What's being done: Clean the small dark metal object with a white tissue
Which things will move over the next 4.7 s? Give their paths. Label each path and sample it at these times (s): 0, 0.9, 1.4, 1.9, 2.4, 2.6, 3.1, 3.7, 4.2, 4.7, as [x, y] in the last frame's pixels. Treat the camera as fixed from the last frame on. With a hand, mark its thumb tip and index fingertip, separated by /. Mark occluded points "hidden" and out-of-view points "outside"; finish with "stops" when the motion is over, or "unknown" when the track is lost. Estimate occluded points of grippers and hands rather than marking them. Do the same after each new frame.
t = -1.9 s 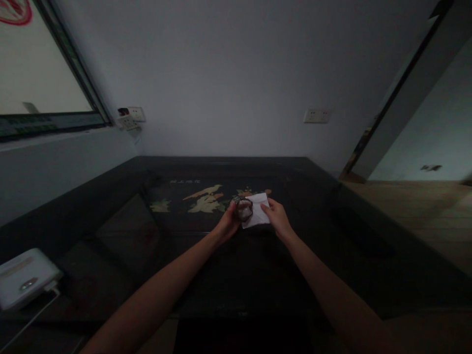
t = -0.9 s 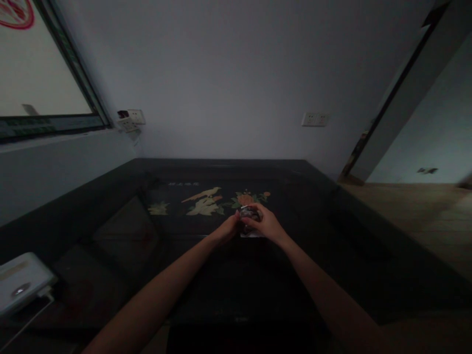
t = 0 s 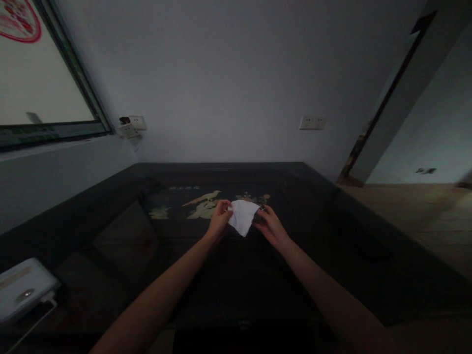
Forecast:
small dark shiny cup: [258, 216] [247, 219] [241, 222] [241, 225] [243, 222] [239, 220] [241, 222] [238, 220] [238, 220] [244, 223]
white tissue: [243, 215] [239, 214] [234, 212] [237, 216] [237, 214] [231, 220] [235, 213] [230, 217] [229, 211] [239, 215]
left hand: [235, 212]/[231, 205] [239, 212]/[243, 203] [235, 209]/[241, 207] [238, 213]/[244, 211] [234, 210]/[242, 208] [230, 206]/[239, 209] [231, 209]/[239, 208] [230, 205]/[238, 210] [227, 206]/[237, 208] [236, 210]/[243, 210]
right hand: [257, 208]/[260, 205] [252, 215]/[248, 211] [247, 218]/[240, 216] [245, 218]/[237, 218] [241, 222]/[241, 213] [242, 221]/[241, 214] [240, 223]/[237, 222] [242, 221]/[239, 219] stops

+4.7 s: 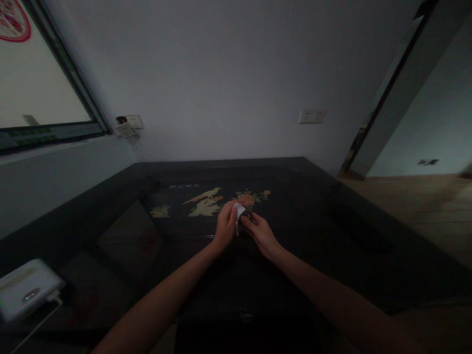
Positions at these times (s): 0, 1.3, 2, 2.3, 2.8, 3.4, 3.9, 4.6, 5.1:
white tissue: [239, 211] [231, 214] [241, 215] [234, 212] [229, 215] [239, 212] [229, 215] [236, 209] [229, 211]

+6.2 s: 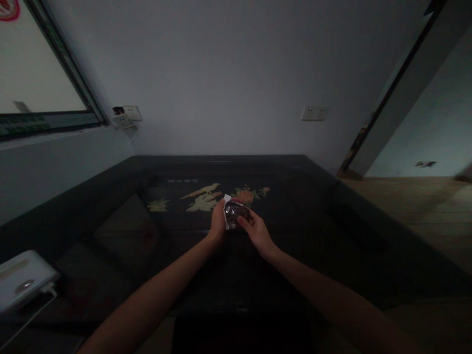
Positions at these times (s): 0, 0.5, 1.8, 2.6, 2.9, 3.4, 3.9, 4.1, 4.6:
small dark shiny cup: [235, 213] [244, 216] [237, 213] [240, 210] [239, 212] [245, 219] [234, 208] [235, 209] [241, 218]
white tissue: [226, 205] [239, 207] [228, 211] [230, 213] [233, 210] [241, 211] [227, 211] [227, 211] [240, 208]
left hand: [226, 198]/[237, 201] [236, 203]/[243, 204] [229, 198]/[239, 201] [228, 203]/[234, 200] [229, 203]/[235, 200] [238, 205]/[248, 202] [229, 195]/[238, 196] [228, 196]/[236, 198] [236, 204]/[243, 203]
right hand: [238, 217]/[237, 207] [239, 215]/[238, 208] [240, 214]/[237, 209] [250, 208]/[250, 208] [246, 210]/[242, 210] [244, 210]/[242, 205] [244, 209]/[238, 208] stops

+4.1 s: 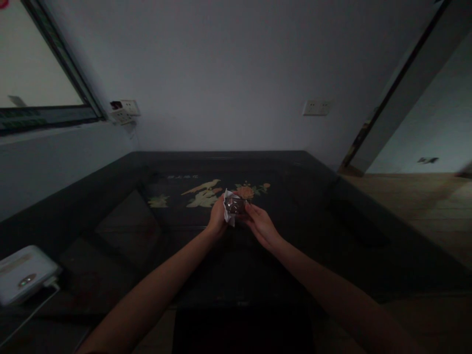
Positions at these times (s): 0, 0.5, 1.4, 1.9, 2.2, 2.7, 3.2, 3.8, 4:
small dark shiny cup: [235, 205] [241, 214] [235, 208] [240, 213] [237, 204] [241, 213] [244, 210] [236, 208] [237, 208]
white tissue: [227, 207] [241, 204] [229, 204] [239, 204] [231, 207] [241, 203] [240, 200] [232, 196] [232, 198]
left hand: [228, 192]/[236, 194] [236, 200]/[243, 199] [227, 195]/[237, 197] [236, 200]/[244, 197] [226, 193]/[232, 194] [236, 201]/[244, 196] [236, 197]/[240, 189] [227, 194]/[233, 197] [227, 194]/[235, 195]

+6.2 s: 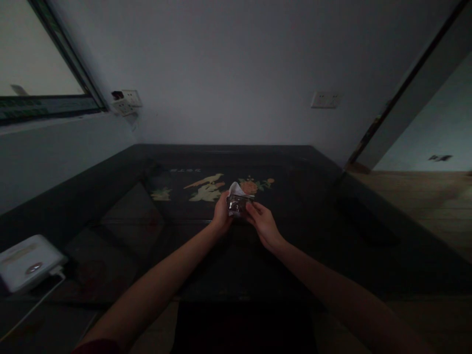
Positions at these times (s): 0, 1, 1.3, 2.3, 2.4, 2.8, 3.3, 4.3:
white tissue: [235, 191] [235, 190] [233, 190] [236, 191] [236, 190] [247, 196] [236, 190] [236, 195]
left hand: [230, 189]/[238, 193] [232, 190]/[237, 194] [227, 189]/[236, 193] [233, 190]/[236, 195] [231, 189]/[235, 193] [243, 195]/[248, 192] [231, 188]/[235, 193] [233, 189]/[239, 193]

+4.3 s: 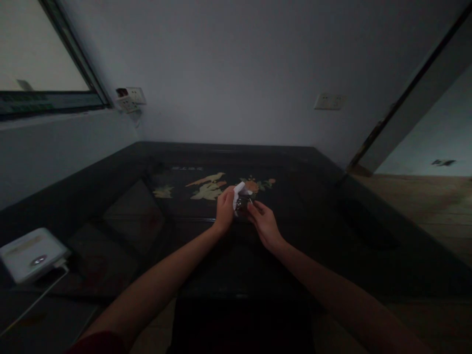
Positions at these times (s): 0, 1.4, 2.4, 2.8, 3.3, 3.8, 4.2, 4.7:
white tissue: [237, 194] [236, 188] [236, 189] [242, 192] [236, 189] [236, 189] [254, 202] [235, 188]
left hand: [235, 188]/[241, 192] [232, 188]/[236, 192] [233, 187]/[236, 192] [235, 190]/[243, 189] [231, 186]/[238, 190] [230, 187]/[239, 190] [248, 199]/[255, 198] [231, 188]/[236, 192]

